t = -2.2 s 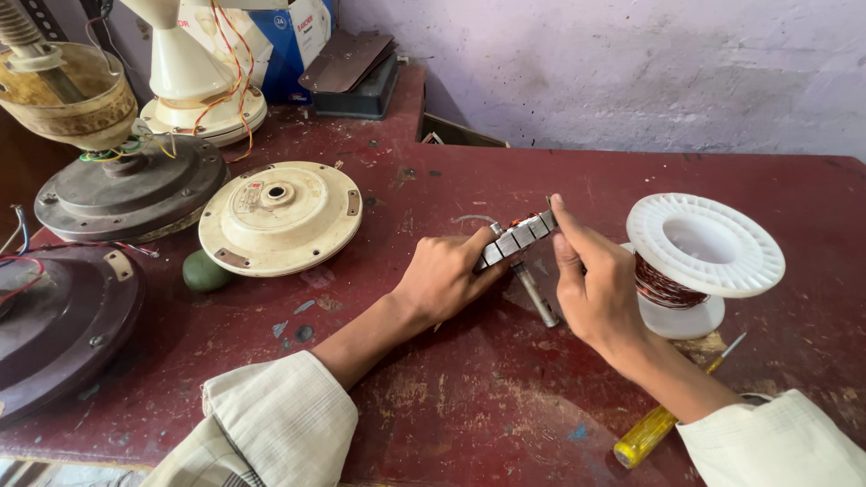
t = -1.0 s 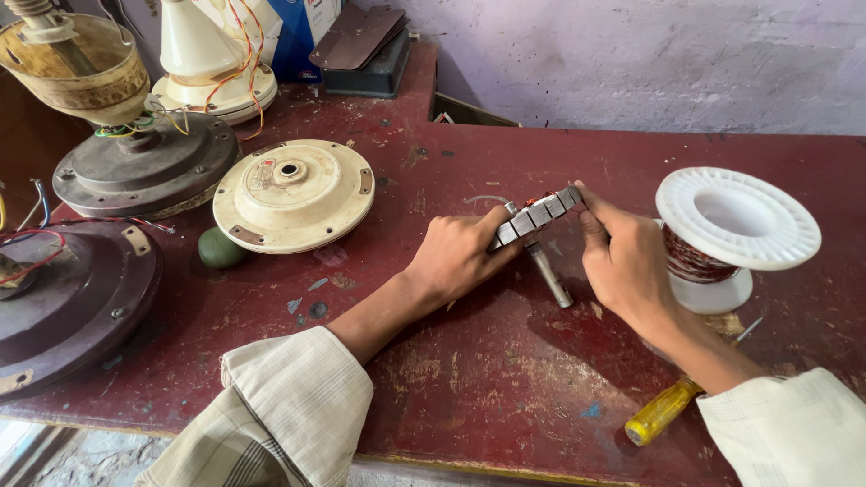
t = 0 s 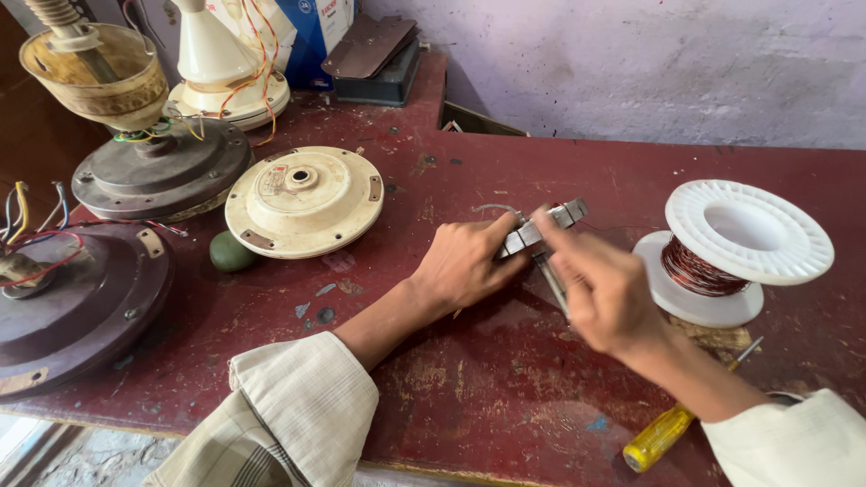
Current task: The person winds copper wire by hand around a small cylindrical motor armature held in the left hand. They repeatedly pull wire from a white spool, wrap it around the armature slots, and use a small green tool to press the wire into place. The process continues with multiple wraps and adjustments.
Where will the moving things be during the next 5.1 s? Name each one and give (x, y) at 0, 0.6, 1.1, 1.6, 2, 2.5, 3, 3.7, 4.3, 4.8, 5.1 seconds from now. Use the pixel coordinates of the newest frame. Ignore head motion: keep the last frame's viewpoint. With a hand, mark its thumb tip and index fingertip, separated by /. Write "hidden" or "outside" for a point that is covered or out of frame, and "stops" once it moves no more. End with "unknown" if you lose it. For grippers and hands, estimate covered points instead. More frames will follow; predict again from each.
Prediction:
left hand: (525, 255)/(513, 230) (545, 257)/(516, 217) (535, 254)/(541, 195) (536, 256)/(540, 203) (533, 254)/(541, 201) (535, 252)/(549, 193) (537, 253)/(550, 194) (536, 252)/(546, 198) (536, 253)/(549, 195) (538, 254)/(549, 198) (532, 251)/(540, 201)
right hand: (560, 256)/(545, 218) (597, 235)/(586, 195) (563, 252)/(541, 220) (579, 232)/(575, 195) (568, 249)/(544, 213) (573, 253)/(545, 218) (560, 245)/(538, 217) (558, 246)/(540, 212) (560, 250)/(546, 215) (584, 226)/(576, 195) (598, 238)/(597, 209)

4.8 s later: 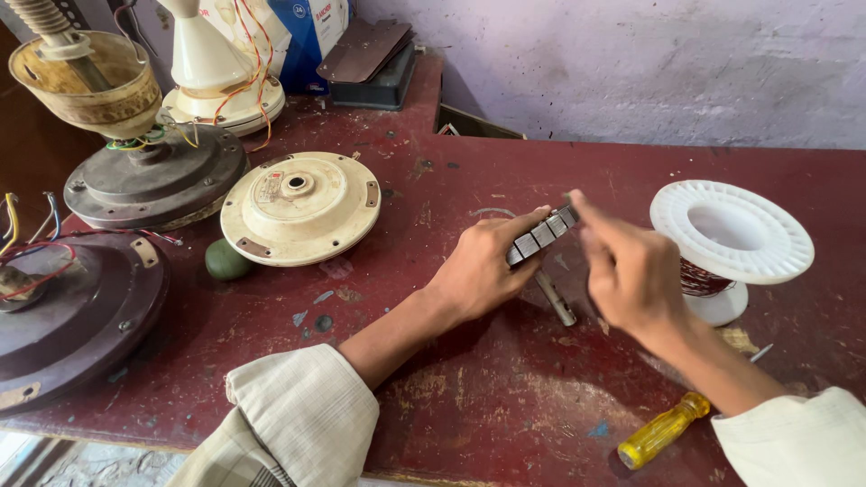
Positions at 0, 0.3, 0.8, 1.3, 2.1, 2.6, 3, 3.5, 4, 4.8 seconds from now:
left hand: (536, 261)/(547, 205) (530, 259)/(537, 209) (527, 258)/(528, 225) (525, 263)/(524, 226) (520, 255)/(509, 216) (526, 256)/(514, 207) (538, 258)/(537, 213) (542, 256)/(537, 211) (537, 257)/(537, 215) (524, 257)/(498, 230)
right hand: (583, 233)/(574, 202) (597, 244)/(596, 215) (609, 260)/(620, 255) (608, 269)/(599, 212) (558, 247)/(555, 215) (569, 237)/(582, 213) (563, 251)/(581, 207) (582, 234)/(577, 242) (561, 274)/(551, 255) (572, 298)/(595, 317)

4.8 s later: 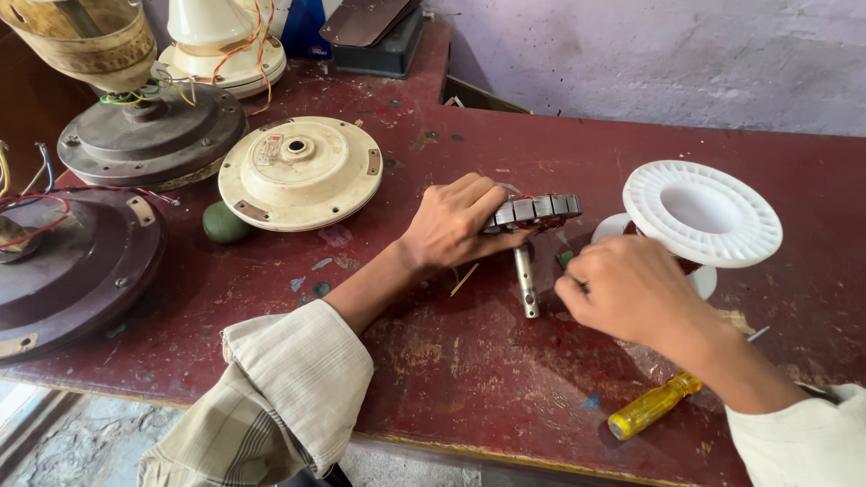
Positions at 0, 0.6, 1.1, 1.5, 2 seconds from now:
slotted metal motor armature with shaft: (530, 212) (498, 186) (490, 179) (499, 183) (475, 190)
white spool of copper wire: (690, 230) (690, 230) (689, 230) (770, 194) (753, 193)
small flat green tool: (568, 264) (581, 277) stops
left hand: (525, 234)/(500, 205) (493, 205)/(472, 180) (523, 248)/(562, 201) (535, 256)/(523, 242) (535, 256)/(526, 240)
right hand: (571, 277)/(593, 297) (560, 297)/(603, 303) (641, 241)/(678, 197) (728, 201)/(765, 156) (715, 193)/(756, 162)

